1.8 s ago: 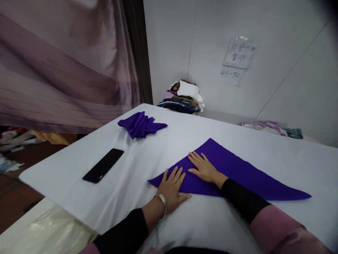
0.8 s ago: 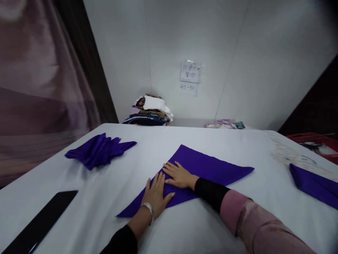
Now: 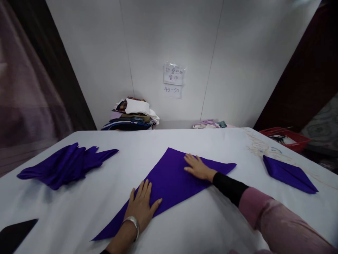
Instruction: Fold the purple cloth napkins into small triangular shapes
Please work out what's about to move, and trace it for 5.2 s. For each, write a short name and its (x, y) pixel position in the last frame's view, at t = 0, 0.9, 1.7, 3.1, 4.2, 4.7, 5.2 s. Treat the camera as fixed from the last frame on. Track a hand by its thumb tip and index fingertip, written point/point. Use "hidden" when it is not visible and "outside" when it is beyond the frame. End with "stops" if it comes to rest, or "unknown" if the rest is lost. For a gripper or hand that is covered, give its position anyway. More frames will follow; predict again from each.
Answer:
right hand: (185, 169)/(185, 158) (231, 165)/(227, 162) (191, 169)/(190, 159) (164, 157)/(168, 149) (228, 163)/(228, 157) (195, 189)/(192, 172) (235, 164)/(233, 159)

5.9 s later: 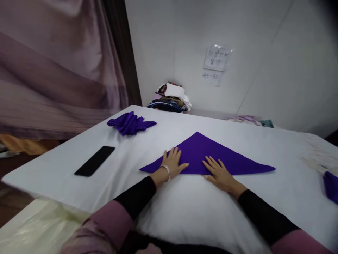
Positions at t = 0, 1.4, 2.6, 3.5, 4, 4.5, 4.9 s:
left hand: (190, 164)/(182, 151) (144, 163)/(140, 156) (164, 168)/(162, 159) (181, 168)/(173, 153) (179, 158)/(173, 148) (190, 169)/(186, 155) (191, 171)/(187, 157)

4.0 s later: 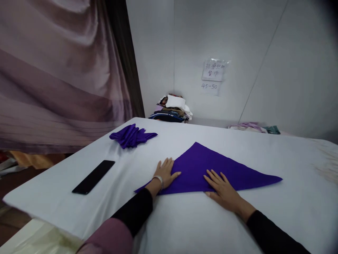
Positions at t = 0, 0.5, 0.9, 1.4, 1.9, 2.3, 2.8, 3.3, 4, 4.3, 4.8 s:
left hand: (180, 172)/(174, 161) (192, 184)/(187, 168) stops
right hand: (207, 193)/(203, 176) (206, 192)/(203, 175) (216, 188)/(213, 172) (259, 174)/(259, 167) (229, 167)/(230, 156) (215, 164)/(215, 155) (199, 164)/(197, 152) (210, 149)/(213, 144) (204, 144)/(207, 140) (202, 171)/(199, 159) (228, 172)/(229, 161)

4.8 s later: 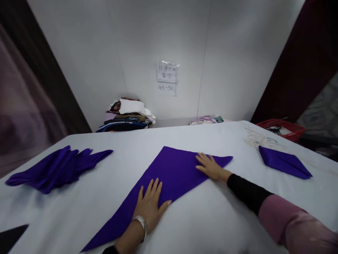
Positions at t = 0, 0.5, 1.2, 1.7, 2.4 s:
right hand: (197, 168)/(196, 157) (202, 170)/(201, 159) (216, 161)/(217, 154) (221, 155)/(222, 150) (234, 157)/(230, 154)

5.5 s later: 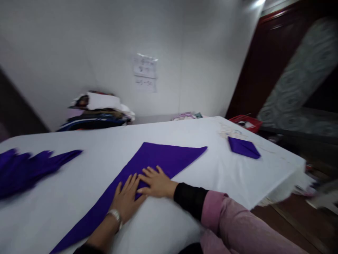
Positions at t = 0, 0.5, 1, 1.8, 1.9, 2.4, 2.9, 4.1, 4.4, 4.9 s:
purple triangular cloth napkin: (148, 167) (152, 173) (155, 171) (155, 171) (155, 171) (154, 172) (155, 171) (150, 171) (150, 170) (153, 172)
left hand: (144, 193)/(139, 178) (115, 223)/(102, 207) outside outside outside (143, 211)/(132, 189) (81, 231)/(52, 230) (141, 187)/(135, 177) (141, 187)/(136, 177) unknown
right hand: (137, 193)/(139, 175) (140, 197)/(140, 181) (141, 197)/(140, 181) (143, 197)/(141, 181) (143, 197)/(141, 181) (143, 197)/(141, 181) (140, 198)/(140, 181) (191, 152)/(190, 147) (175, 152)/(175, 145) (160, 152)/(159, 145)

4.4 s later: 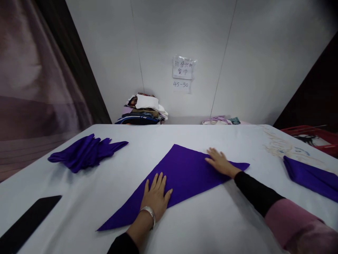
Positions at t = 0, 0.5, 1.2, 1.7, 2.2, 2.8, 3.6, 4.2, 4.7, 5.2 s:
right hand: (207, 160)/(207, 152) (191, 157)/(190, 149) (173, 154)/(173, 146) (162, 176)/(157, 164) (168, 182)/(165, 167) (217, 164)/(217, 156) (213, 178)/(209, 165) (237, 158)/(236, 153) (192, 188)/(189, 172) unknown

